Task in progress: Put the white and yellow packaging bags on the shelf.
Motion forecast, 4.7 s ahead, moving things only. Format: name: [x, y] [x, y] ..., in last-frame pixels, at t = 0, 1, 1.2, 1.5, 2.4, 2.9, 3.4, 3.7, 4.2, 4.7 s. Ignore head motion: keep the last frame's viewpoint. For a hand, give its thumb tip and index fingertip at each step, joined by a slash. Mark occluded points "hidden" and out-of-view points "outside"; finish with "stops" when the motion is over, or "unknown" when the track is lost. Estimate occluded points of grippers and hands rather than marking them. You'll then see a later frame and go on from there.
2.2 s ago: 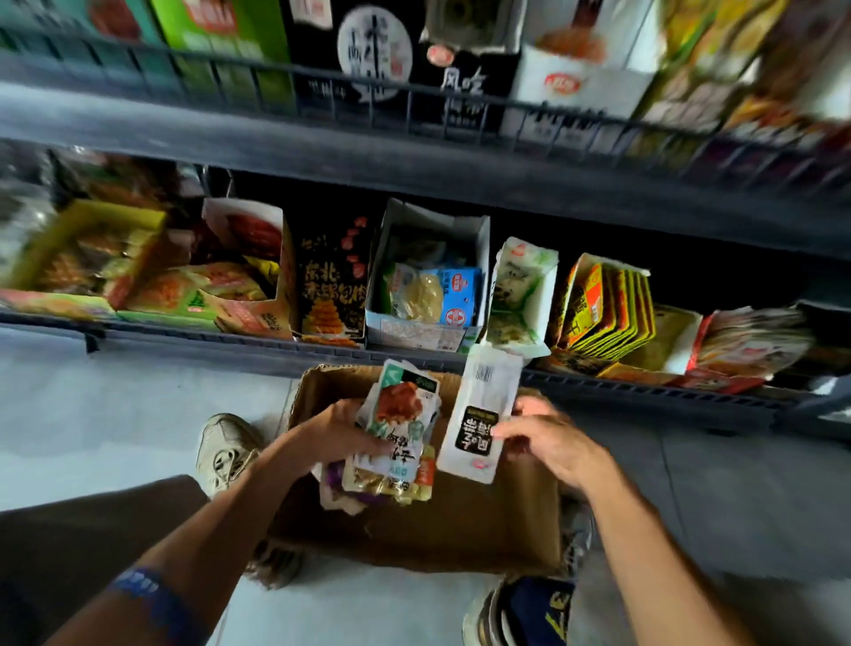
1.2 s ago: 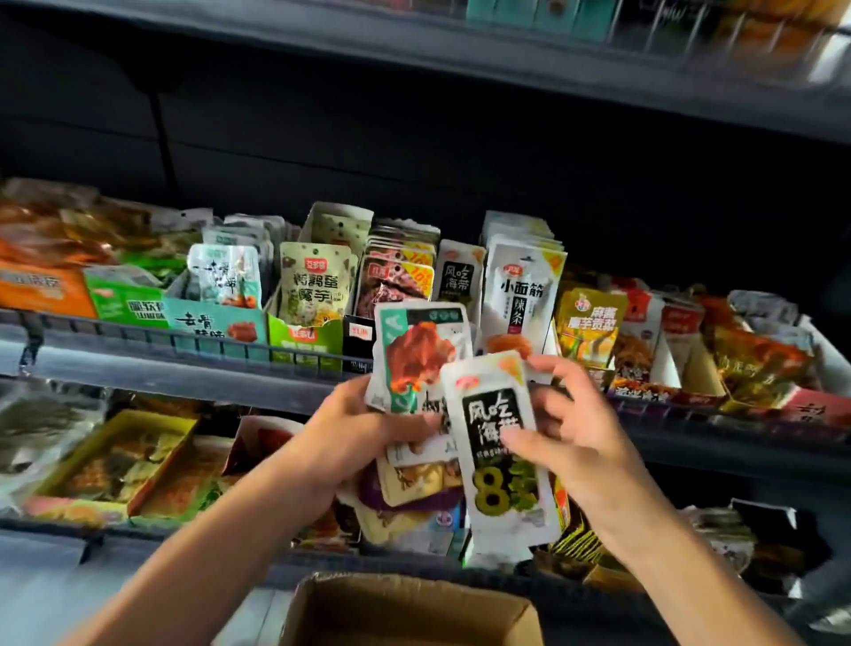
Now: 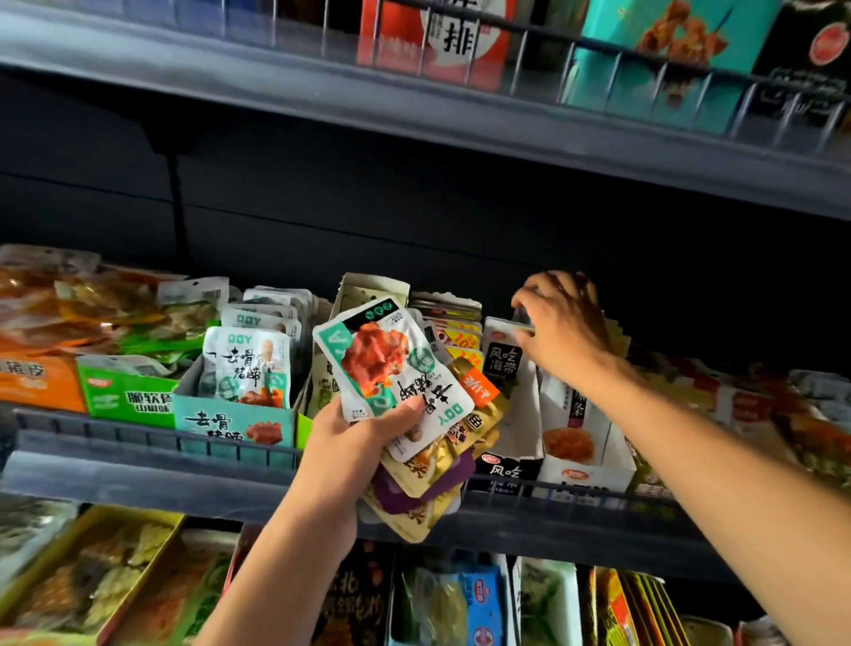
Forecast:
white and teal pork trotter packet: [392, 376] [614, 452] [615, 442] [575, 423] [553, 417] [245, 312] [239, 354] [235, 386] hidden hidden
white and pink pork trotter packet: hidden hidden hidden hidden [419, 432] [29, 389] [208, 380] [421, 427] outside outside
gold and orange fish snack packet: [443, 429] [584, 574] [580, 566] [529, 552] [414, 534] [51, 496] [162, 495] [380, 562] [782, 557] [792, 523]
white and purple snack packet: hidden [525, 525] [520, 519] [470, 500] [357, 466] outside [74, 445] [339, 466] [703, 495] [723, 473]
gold and orange fish snack packet: hidden hidden hidden hidden hidden hidden hidden hidden [724, 629] [755, 590]
white and teal pork trotter packet: hidden hidden hidden hidden hidden hidden hidden hidden [733, 438] [752, 424]
left hand: [425, 406]/[417, 400] [566, 516]/[553, 499] [556, 513]/[540, 494] [500, 502]/[487, 478] [390, 455]/[361, 435] outside [158, 415]/[131, 397] [392, 466]/[379, 435] [749, 514]/[722, 485] [763, 484]/[733, 464]
right hand: [517, 328]/[521, 307] [609, 493]/[618, 474] [607, 484]/[619, 456] [563, 463]/[589, 419] [581, 455]/[598, 415] [279, 273]/[271, 267] [239, 345]/[251, 341] [424, 421]/[424, 400] outside outside

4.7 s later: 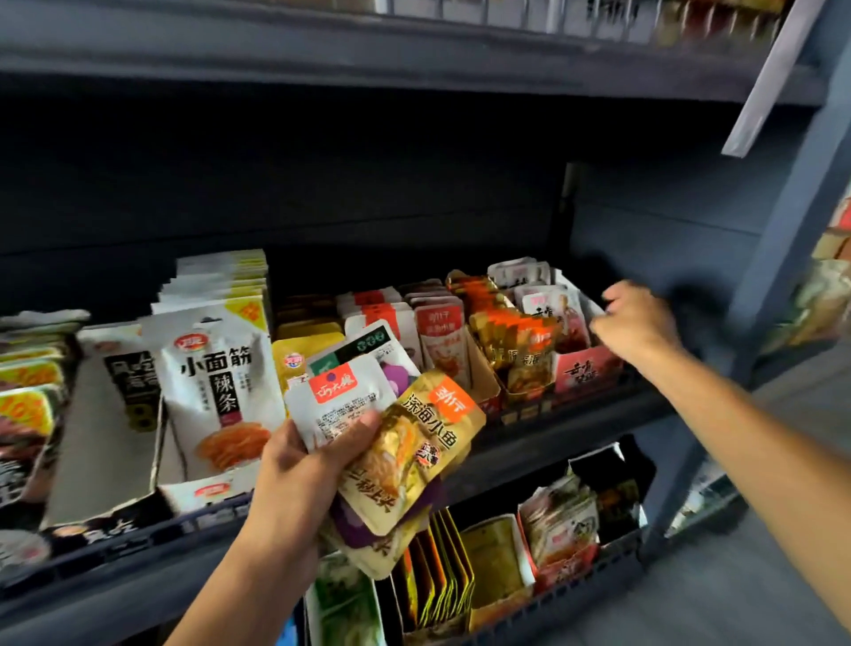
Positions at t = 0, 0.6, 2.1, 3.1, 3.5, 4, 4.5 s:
gold and orange fish snack packet: [410, 450] [282, 520] [545, 350] [526, 352] stops
white and purple snack packet: [347, 424] [185, 540] [329, 508] [310, 532] [169, 625] outside [232, 558]
gold and orange fish snack packet: [380, 543] outside [368, 586] [349, 615] outside outside outside
white and teal pork trotter packet: [370, 356] [191, 432] [341, 408] [324, 423] [99, 515] outside outside
left hand: [379, 421]/[369, 405] [221, 518]/[230, 495] [346, 477]/[334, 461] [326, 509]/[321, 481] [190, 610]/[182, 551] outside/[106, 592] outside/[95, 607]
right hand: [596, 328]/[593, 317] [311, 488]/[319, 445] [561, 354]/[554, 339] [549, 376]/[551, 351] outside/[253, 558] outside/[138, 645] [241, 596]/[239, 576]

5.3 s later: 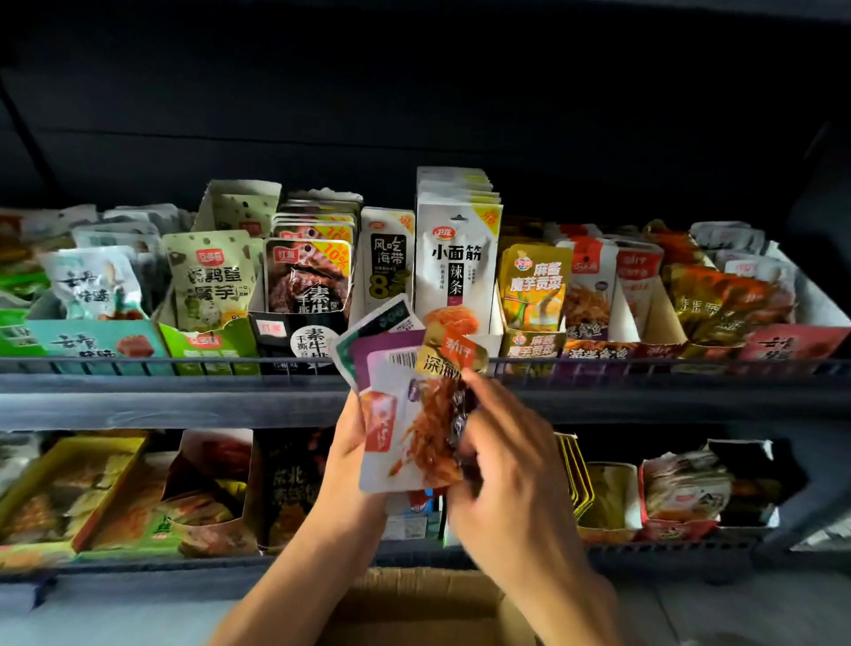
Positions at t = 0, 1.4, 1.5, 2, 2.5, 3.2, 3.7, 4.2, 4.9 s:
white and purple snack packet: [415, 432] [592, 305] stops
gold and orange fish snack packet: [448, 373] [429, 380] [444, 390] [812, 260] [758, 308] [813, 270] [718, 250] [704, 277] hidden
white and purple snack packet: [387, 362] [371, 375] [387, 380] [432, 412] [431, 418] [435, 423] [437, 420] [446, 424] [440, 427]
white and teal pork trotter packet: [375, 333] [352, 321] [369, 323] [409, 332] [407, 338] [412, 342] [414, 340] [423, 344] [419, 346]
left hand: [428, 439]/[409, 400] [416, 385]/[411, 365] [427, 395]/[422, 370] [458, 411]/[457, 384] [457, 417]/[456, 391] [462, 422]/[458, 394] [461, 413]/[459, 389] [472, 413]/[468, 393] [467, 420]/[461, 398]
right hand: [451, 470]/[459, 452] [500, 352]/[503, 347] [444, 394]/[442, 381] [825, 268]/[823, 263] [764, 320]/[757, 300] [819, 284]/[817, 267] [734, 258]/[727, 253] [753, 239]/[743, 233] [809, 241]/[815, 237]

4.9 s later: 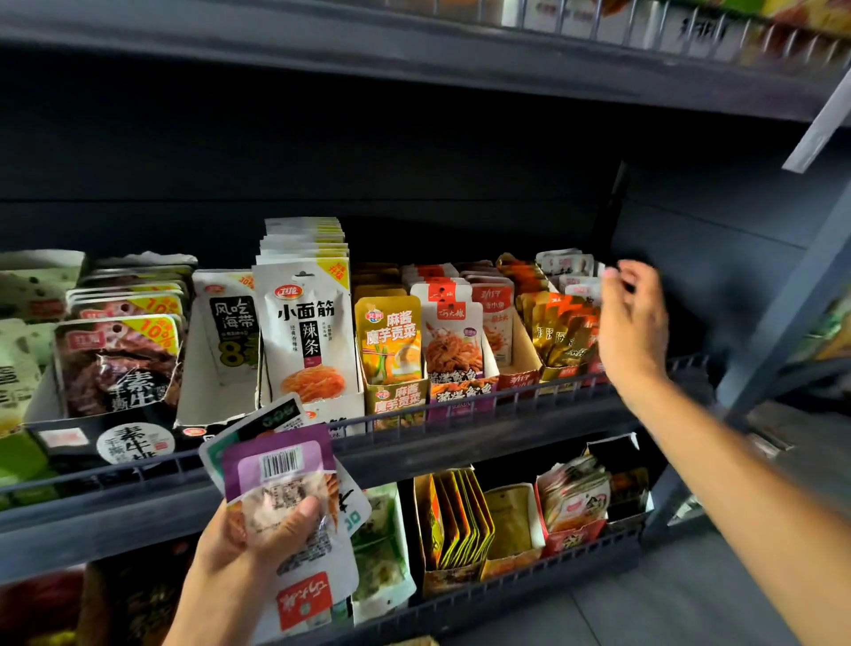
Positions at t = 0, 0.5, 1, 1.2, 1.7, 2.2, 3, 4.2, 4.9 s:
white and purple snack packet: [290, 519] [299, 536] [281, 531] [277, 527] [276, 540] [278, 551] [261, 547] [461, 331] [398, 359]
white and teal pork trotter packet: [258, 429] [268, 439] [252, 436] [248, 433] [247, 440] [240, 443] [189, 518] [232, 506] [130, 476]
left hand: [320, 505]/[315, 478] [331, 516]/[326, 482] [338, 513]/[313, 475] [321, 514]/[317, 470] [321, 524]/[315, 475] [338, 536]/[317, 483] [276, 524]/[277, 497] [250, 523]/[264, 485] [203, 493]/[207, 486]
right hand: [610, 270]/[618, 265] [523, 336]/[603, 293] [517, 314]/[578, 273] [522, 311]/[553, 273] [520, 301]/[547, 285] [563, 364]/[563, 351] [281, 534]/[278, 518] [490, 343]/[492, 341] [277, 460]/[284, 434]

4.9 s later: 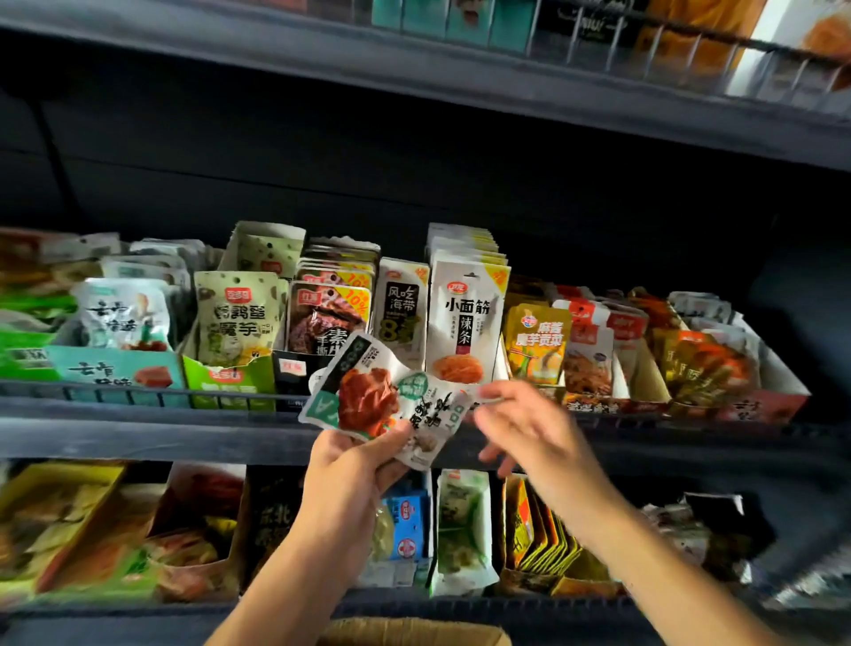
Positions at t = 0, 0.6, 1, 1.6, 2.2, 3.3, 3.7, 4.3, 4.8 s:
white and teal pork trotter packet: [391, 401] [242, 313] outside [9, 310] [35, 301] stops
left hand: [414, 429]/[410, 426] [137, 342]/[96, 320] [105, 361]/[69, 336] [92, 362]/[48, 322] [101, 317]/[124, 282] [131, 347]/[165, 277] [115, 334]/[154, 259] [103, 305]/[83, 228] [124, 324]/[105, 231]
right hand: [472, 419]/[473, 400] [332, 315]/[329, 304] [113, 275]/[103, 276] [124, 293]/[119, 259] [181, 263]/[150, 238] [178, 270]/[158, 237] [176, 274]/[169, 259] [163, 262]/[163, 256] [189, 267]/[171, 270]

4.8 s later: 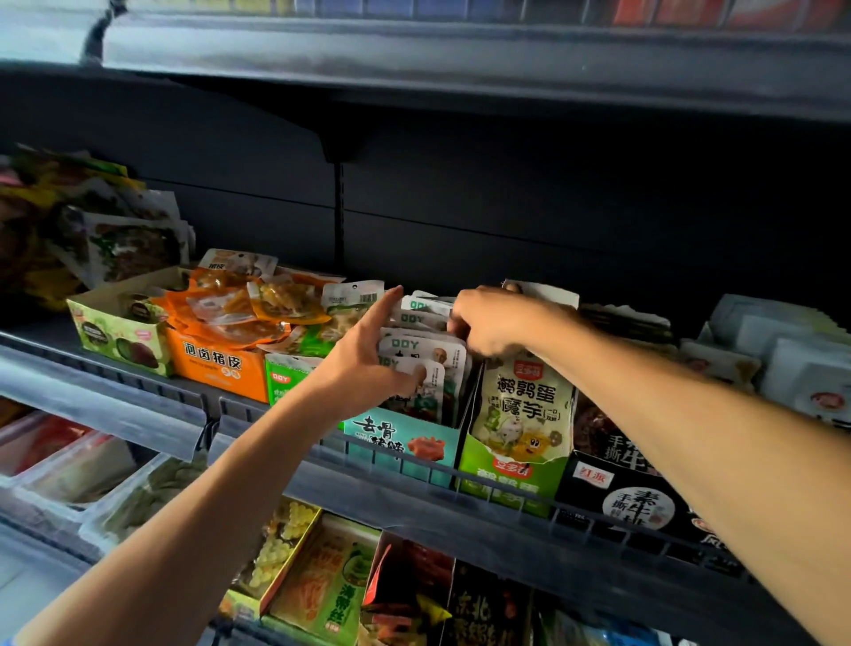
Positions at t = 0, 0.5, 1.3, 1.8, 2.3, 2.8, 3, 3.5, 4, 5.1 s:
left hand: [411, 387]/[405, 288] [413, 395]/[397, 283] [410, 353]/[399, 272] [406, 317]/[410, 293] [403, 318]/[407, 286] [414, 295]/[417, 301] [411, 297]/[419, 311] [411, 287]/[417, 311] [463, 425]/[469, 399] [541, 482]/[520, 468]
right hand: [465, 328]/[443, 328] [481, 294]/[472, 274] [466, 356]/[448, 341] [452, 401]/[450, 329] [436, 373]/[434, 365] [455, 300]/[435, 323] [459, 300]/[446, 317] [460, 290]/[451, 303] [532, 350]/[524, 315] [486, 334]/[497, 361]

